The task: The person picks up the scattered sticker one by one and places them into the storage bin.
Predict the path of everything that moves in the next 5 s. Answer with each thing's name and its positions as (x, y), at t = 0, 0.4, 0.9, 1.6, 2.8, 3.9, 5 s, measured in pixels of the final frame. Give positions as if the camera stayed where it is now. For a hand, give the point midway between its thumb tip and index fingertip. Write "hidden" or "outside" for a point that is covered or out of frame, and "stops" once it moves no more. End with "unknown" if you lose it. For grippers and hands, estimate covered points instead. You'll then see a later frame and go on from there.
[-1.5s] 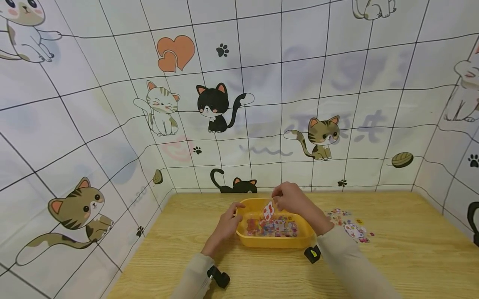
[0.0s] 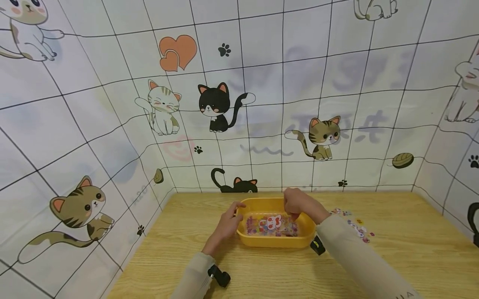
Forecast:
right hand: (293, 212) (293, 213) (293, 218) (291, 218) (290, 217) (313, 207) (353, 216)

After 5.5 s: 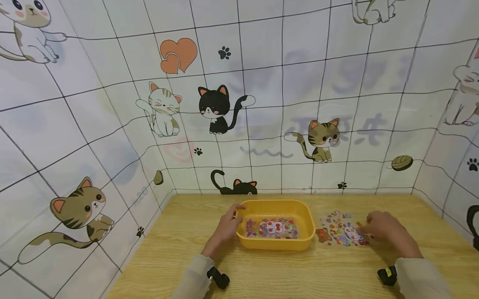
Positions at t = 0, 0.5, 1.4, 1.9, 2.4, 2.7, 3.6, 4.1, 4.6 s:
clear sticker sheet with brown bear and white rabbit: (342, 233) (342, 231) (343, 232) (343, 232) (342, 231) (343, 230) (340, 227) (339, 220) (338, 213)
right hand: (366, 230) (369, 232) (371, 230) (368, 230) (368, 231) (367, 228) (363, 220) (363, 211) (361, 205)

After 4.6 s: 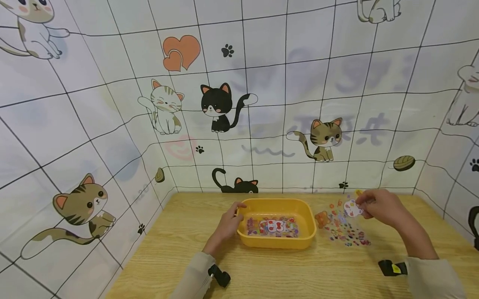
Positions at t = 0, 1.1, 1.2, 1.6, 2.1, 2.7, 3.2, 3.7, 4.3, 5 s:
clear sticker sheet with brown bear and white rabbit: (341, 213) (336, 202) (334, 202) (328, 202) (305, 203) (276, 207) (264, 215) (267, 217) (270, 221) (271, 224)
right hand: (363, 205) (359, 197) (357, 197) (350, 197) (323, 196) (288, 196) (275, 199) (280, 203) (281, 209) (289, 210)

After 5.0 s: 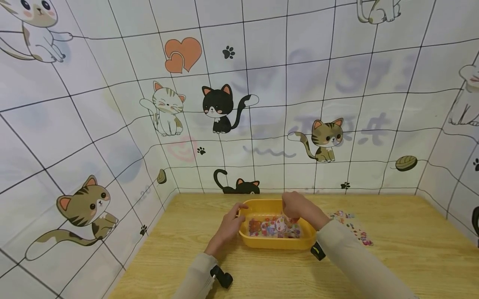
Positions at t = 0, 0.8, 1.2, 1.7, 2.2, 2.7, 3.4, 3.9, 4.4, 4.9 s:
right hand: (291, 211) (293, 220) (293, 221) (292, 222) (292, 222) (293, 223) (294, 218) (306, 211) (323, 207) (337, 215)

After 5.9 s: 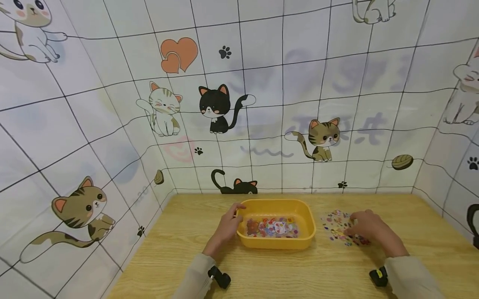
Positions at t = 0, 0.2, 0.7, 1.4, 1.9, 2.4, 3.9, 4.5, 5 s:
clear sticker sheet with small multicolored dots: (344, 228) (343, 227) (339, 227) (339, 227) (340, 228) (341, 228) (341, 222) (342, 220) (341, 217)
right hand: (350, 227) (351, 227) (351, 226) (351, 224) (353, 233) (357, 226) (361, 216) (361, 212) (361, 208)

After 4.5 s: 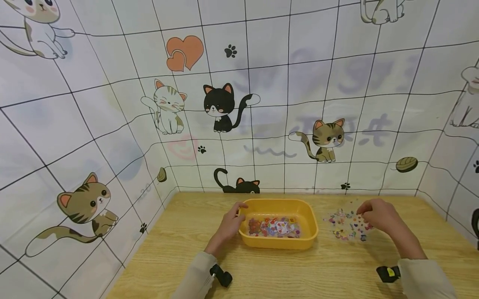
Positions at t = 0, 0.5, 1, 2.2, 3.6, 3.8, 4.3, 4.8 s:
clear sticker sheet with small multicolored dots: (347, 221) (347, 218) (347, 215) (343, 213) (334, 204) (331, 204) (322, 206) (317, 208)
right hand: (365, 213) (364, 210) (364, 207) (361, 204) (353, 197) (349, 197) (339, 200) (333, 200)

